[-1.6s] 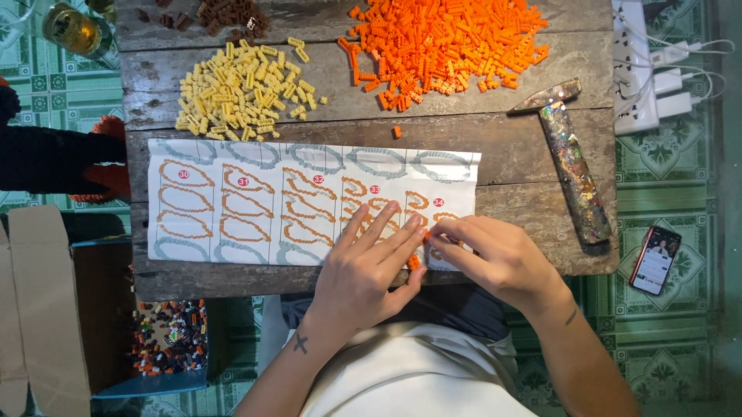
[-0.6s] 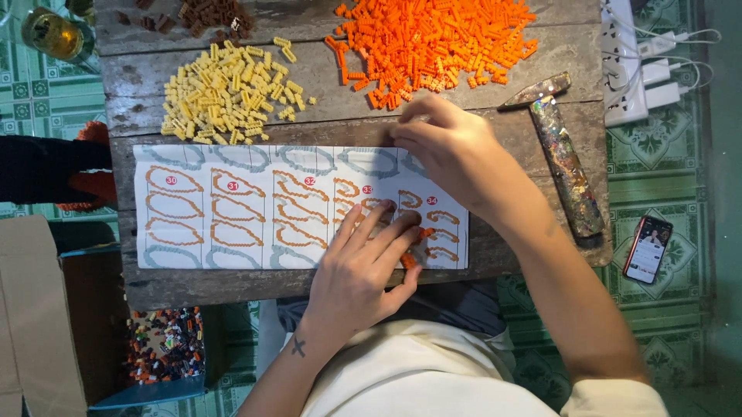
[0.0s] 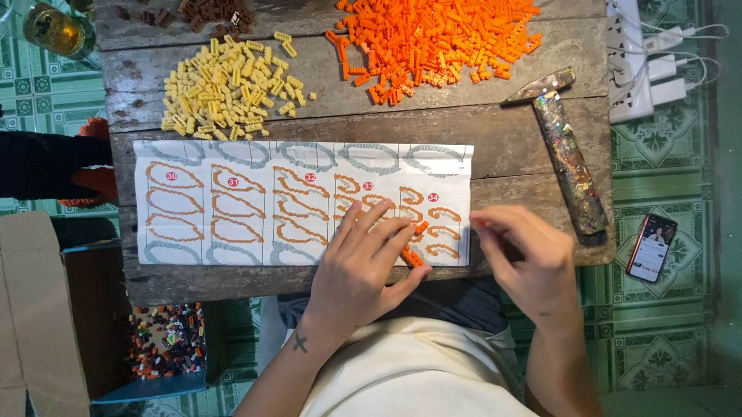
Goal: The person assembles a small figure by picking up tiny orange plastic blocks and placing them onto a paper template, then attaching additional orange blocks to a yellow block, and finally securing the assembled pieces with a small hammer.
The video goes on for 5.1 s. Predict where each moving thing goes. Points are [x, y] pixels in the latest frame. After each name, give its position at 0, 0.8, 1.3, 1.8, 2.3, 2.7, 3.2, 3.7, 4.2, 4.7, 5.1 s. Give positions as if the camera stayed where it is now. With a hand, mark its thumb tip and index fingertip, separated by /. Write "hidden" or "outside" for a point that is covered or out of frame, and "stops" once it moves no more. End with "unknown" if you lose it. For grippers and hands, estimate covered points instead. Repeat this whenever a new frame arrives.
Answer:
small orange block: [478, 222] [424, 227] [424, 227] hidden hidden hidden hidden hidden hidden hidden hidden
small orange block: hidden hidden hidden hidden hidden hidden [443, 168] [442, 221] [427, 226] [428, 225] [434, 226]
left hand: [426, 263]/[415, 228] [438, 269]/[418, 230] [437, 269]/[418, 231] [434, 267]/[419, 232] [435, 262]/[417, 225] [428, 263]/[411, 225] [422, 263]/[412, 219] [423, 261]/[419, 212] [423, 262]/[417, 216] stops
right hand: [479, 226]/[471, 217] [434, 228]/[427, 230] [434, 228]/[429, 233] [434, 231]/[430, 235] [442, 148]/[430, 136] [428, 82]/[427, 74] [452, 170]/[452, 167] [453, 228]/[450, 217] [439, 242]/[435, 227] [436, 242]/[435, 226] [451, 239]/[440, 218]

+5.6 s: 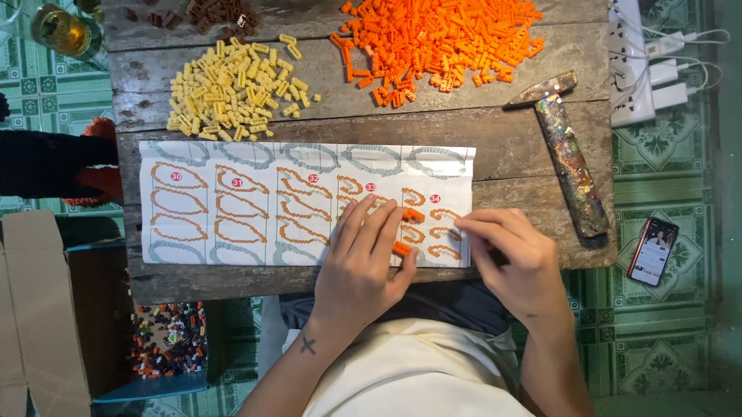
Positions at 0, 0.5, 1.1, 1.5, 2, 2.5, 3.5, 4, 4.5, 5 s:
curved orange block assembly: [402, 232] [394, 227] [387, 226] [384, 225] [388, 224] [389, 223] [399, 225] [392, 220] stops
small orange block: hidden hidden hidden hidden hidden hidden [428, 141] [435, 211] [428, 211] [425, 211]
right hand: [471, 232]/[456, 225] [484, 231]/[459, 244] [420, 99]/[418, 95] [442, 172]/[440, 174] [423, 214]/[418, 216] [424, 218]/[418, 213] [435, 149]/[424, 137] [443, 219]/[435, 215] [437, 219]/[432, 215] [445, 223]/[442, 222]

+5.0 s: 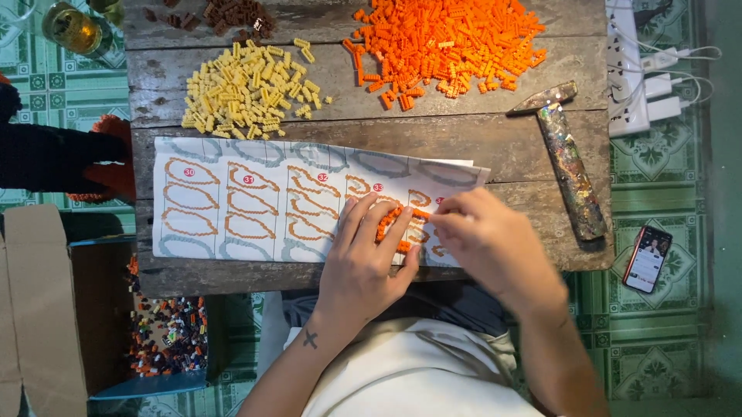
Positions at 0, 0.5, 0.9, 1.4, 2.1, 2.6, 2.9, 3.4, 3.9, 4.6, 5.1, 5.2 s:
curved orange block assembly: [394, 224] [393, 223] [399, 216] [402, 214] [403, 213] stops
small orange block: hidden hidden hidden hidden [458, 94] [453, 219] [445, 225] [440, 223] [440, 221] hidden hidden hidden
left hand: [417, 245]/[413, 208] [414, 244]/[410, 208] [410, 245]/[419, 206] [419, 243]/[435, 212] [420, 245]/[436, 212] [420, 244]/[435, 209] [421, 244]/[434, 212] [421, 243]/[433, 212] [421, 244]/[434, 213] [423, 243]/[434, 212] stops
right hand: [446, 227]/[443, 226] [469, 196]/[450, 188] [466, 196]/[452, 190] [484, 104]/[472, 105] [467, 102]/[460, 93] [459, 229]/[455, 226] [456, 227]/[447, 231] [454, 225]/[440, 232] [448, 225]/[443, 226] [462, 143]/[458, 140] [459, 121]/[458, 117] [474, 157]/[465, 156]

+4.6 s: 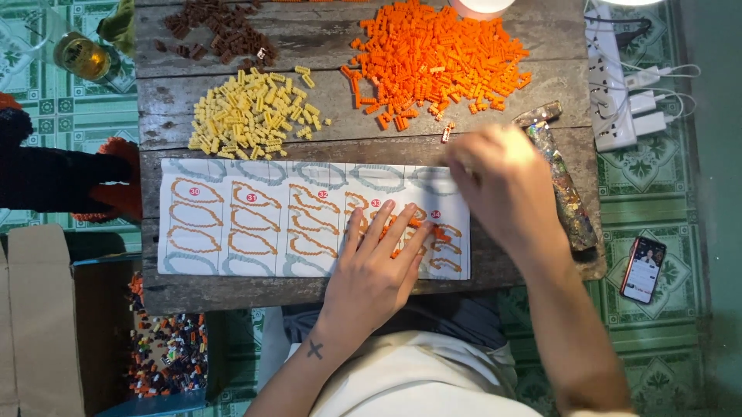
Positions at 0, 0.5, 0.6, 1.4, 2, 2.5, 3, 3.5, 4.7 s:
curved orange block assembly: [407, 231] [407, 228] [406, 229] [408, 228] [410, 229] [414, 230] [410, 257] [394, 248] [426, 237]
small orange block: hidden hidden hidden hidden hidden hidden hidden [436, 144] [453, 210]
left hand: [421, 255]/[431, 224] [412, 251]/[427, 219] [410, 253]/[431, 220] [413, 258]/[435, 228] [414, 259]/[436, 228] [422, 252]/[438, 224] [421, 243]/[425, 223] [414, 235]/[420, 227] [427, 214]/[436, 208]
right hand: [454, 158]/[451, 156] [451, 138]/[450, 135] [466, 172]/[458, 170] [450, 241]/[440, 243] [448, 238]/[441, 240] [428, 166]/[422, 165] [394, 121]/[387, 111] [446, 152]/[436, 128] [455, 217]/[456, 205]

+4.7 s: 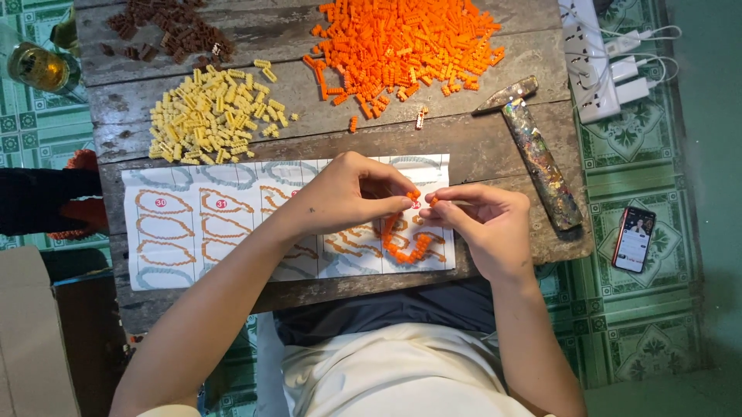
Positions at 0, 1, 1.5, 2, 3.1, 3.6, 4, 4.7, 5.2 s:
curved orange block assembly: [405, 232] [414, 228] [414, 228] [418, 229] [386, 202] [401, 183] [400, 176] stops
white paper instruction sheet: [290, 221] [290, 221] [290, 221] [290, 221] [292, 218] [299, 222] [305, 225] stops
left hand: [404, 207]/[414, 201] [410, 210]/[418, 203] [413, 208]/[421, 200] [415, 211]/[423, 186] [332, 231]/[328, 192] [341, 247]/[335, 204] [339, 246]/[336, 203] [262, 123]/[267, 109] [264, 103]/[275, 96]
right hand: [435, 208]/[435, 195] [427, 208]/[430, 197] [424, 205]/[429, 196] [423, 198]/[426, 178] [423, 216]/[421, 194] [436, 201]/[434, 185] stops

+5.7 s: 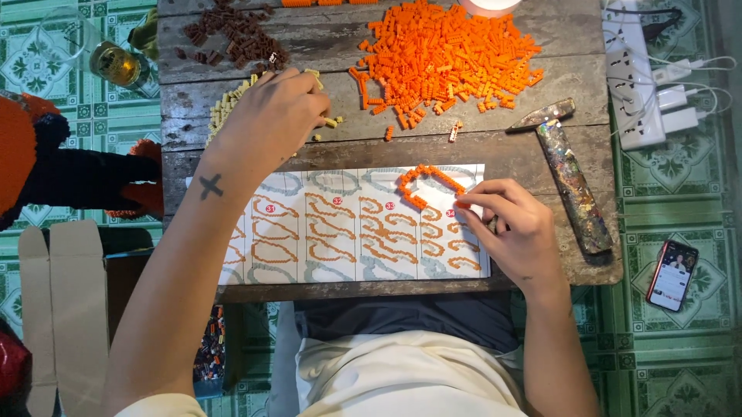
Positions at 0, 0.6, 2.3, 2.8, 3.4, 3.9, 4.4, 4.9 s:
curved orange block assembly: [429, 186] [431, 187] [449, 168] [451, 170] [451, 170] hidden hidden hidden
small yellow block: hidden [385, 157] [383, 160] [383, 160] [383, 160] [379, 153] [374, 146] [370, 154]
left hand: [319, 117]/[321, 109] [374, 158]/[375, 143] [341, 173]/[341, 172] [372, 203]/[377, 194] [368, 185]/[374, 180] [347, 167]/[358, 155] [362, 162]/[369, 152] [367, 162]/[372, 154]
right hand: [463, 216]/[461, 202] [468, 212]/[463, 200] [481, 193]/[477, 183] unknown

